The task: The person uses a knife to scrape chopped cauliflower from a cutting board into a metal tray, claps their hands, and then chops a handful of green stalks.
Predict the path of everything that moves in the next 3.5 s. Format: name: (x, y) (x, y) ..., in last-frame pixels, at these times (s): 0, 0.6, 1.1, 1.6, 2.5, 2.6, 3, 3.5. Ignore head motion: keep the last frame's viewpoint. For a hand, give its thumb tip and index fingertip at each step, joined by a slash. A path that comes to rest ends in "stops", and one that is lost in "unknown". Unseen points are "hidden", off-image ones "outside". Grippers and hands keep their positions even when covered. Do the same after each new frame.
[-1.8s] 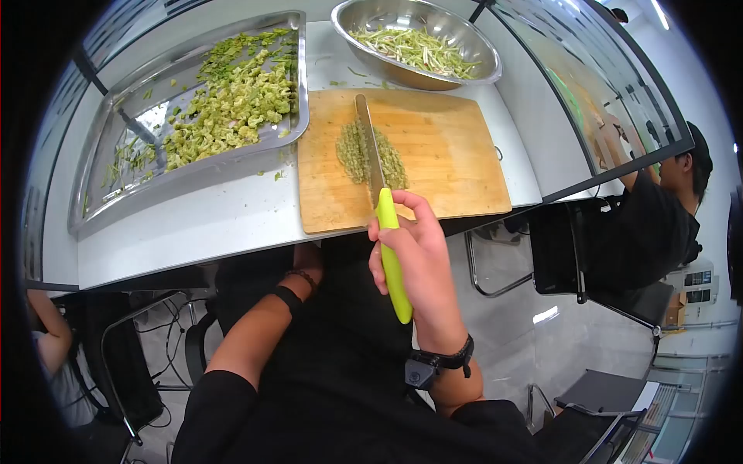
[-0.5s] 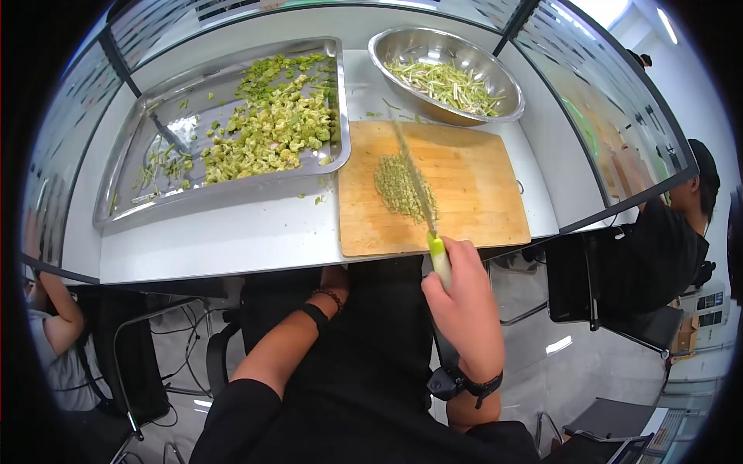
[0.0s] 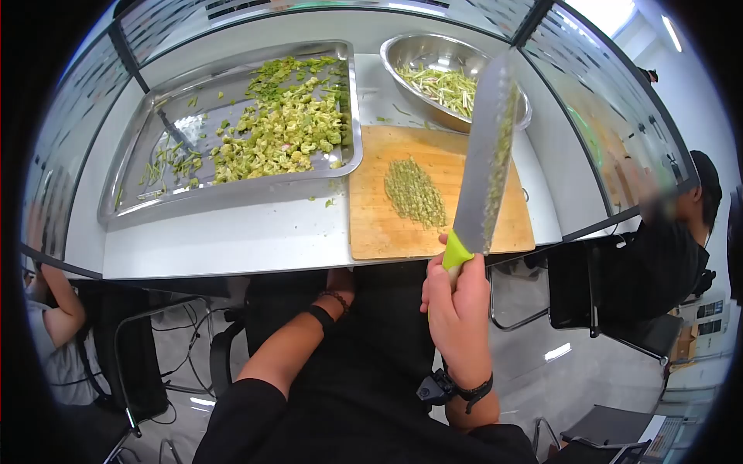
green-handled kitchen knife: (475, 209) (465, 219) (446, 238) (453, 227) (438, 226) (439, 219) (429, 229) (438, 229)
right hand: (434, 268)/(440, 247) (443, 284)/(452, 261) (434, 294)/(449, 272) (435, 285)/(460, 256) (448, 276)/(459, 263) (448, 274)/(459, 261) (443, 276)/(452, 263) (449, 275)/(458, 261)

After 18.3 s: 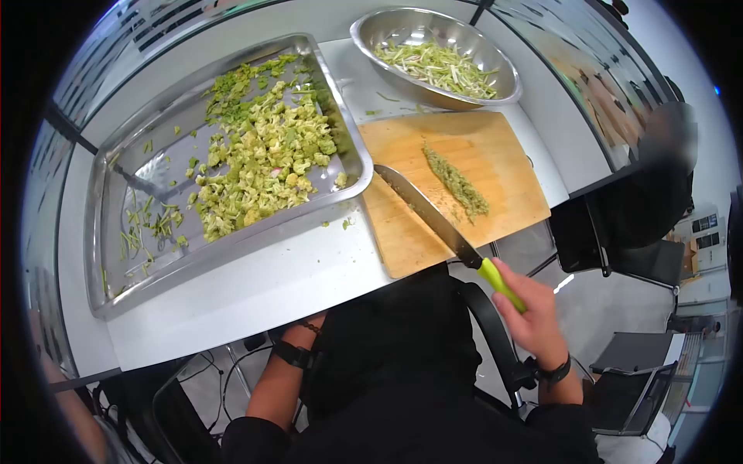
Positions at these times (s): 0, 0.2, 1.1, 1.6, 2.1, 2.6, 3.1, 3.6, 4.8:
green-handled kitchen knife: (455, 241) (453, 233) (478, 208) (478, 203) (485, 191) (507, 167) (484, 178) (477, 203) (476, 195)
right hand: (500, 293)/(501, 259) (495, 285)/(494, 249) (530, 245)/(524, 221) (534, 222)/(530, 204) (530, 208)/(533, 202) (539, 198)/(545, 197) (527, 203)/(537, 201) (518, 230)/(533, 234) (512, 240)/(521, 233)

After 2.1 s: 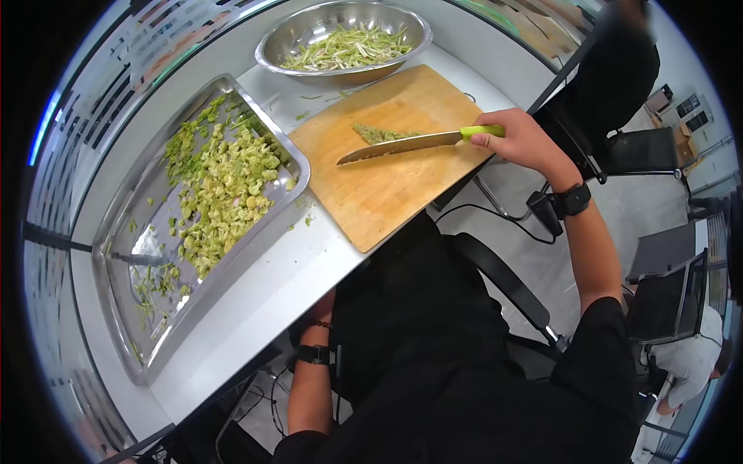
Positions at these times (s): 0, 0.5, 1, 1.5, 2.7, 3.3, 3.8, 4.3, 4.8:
green-handled kitchen knife: (425, 142) (438, 110) (419, 130) (419, 155) (414, 148) (469, 170) (465, 210) (404, 215) (411, 204)
pile of minced green stalks: (383, 135) (394, 140) (394, 145) (392, 141) (386, 147) (385, 152) (385, 152) (372, 152) (361, 143)
left hand: (328, 269)/(318, 259) (331, 272)/(321, 261) (329, 273)/(320, 263) (330, 271)/(321, 262) (331, 276)/(323, 267) (332, 276)/(323, 268) (338, 282)/(328, 271) (342, 289)/(327, 277) (341, 287)/(327, 276)
right hand: (474, 139)/(479, 132) (480, 126)/(489, 123) (470, 136)/(481, 130) (469, 164)/(487, 163) (465, 176)/(471, 166) (493, 224)/(489, 225) (481, 245)/(474, 225) (414, 245)/(406, 237) (439, 237)/(414, 228)

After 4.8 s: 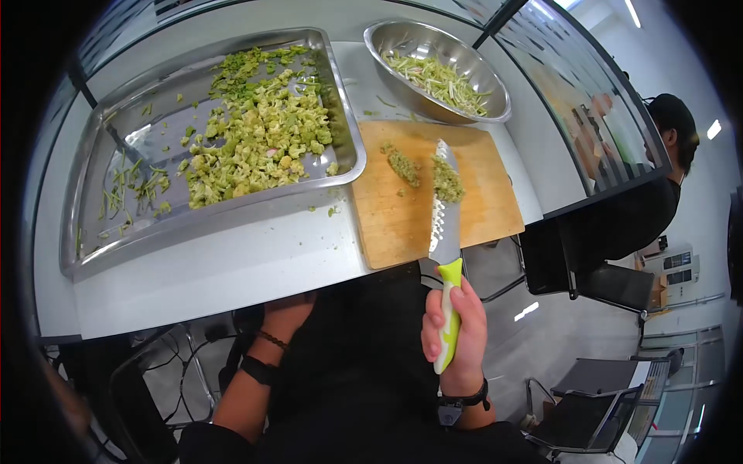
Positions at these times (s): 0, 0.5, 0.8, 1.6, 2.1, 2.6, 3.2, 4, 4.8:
green-handled kitchen knife: (446, 248) (445, 222) (447, 210) (441, 235) (447, 245) (458, 245) (415, 244) (416, 241) (449, 239)
pile of minced green stalks: (427, 173) (411, 170) (410, 171) (401, 170) (403, 173) (409, 172) (417, 171) (430, 175) (418, 176)
right hand: (458, 287)/(436, 270) (438, 271)/(450, 237) (439, 271)/(452, 230) (450, 284)/(452, 240) (463, 291)/(462, 249) (475, 293)/(471, 254) (438, 308)/(433, 249) (410, 307)/(413, 258) (449, 298)/(468, 252)

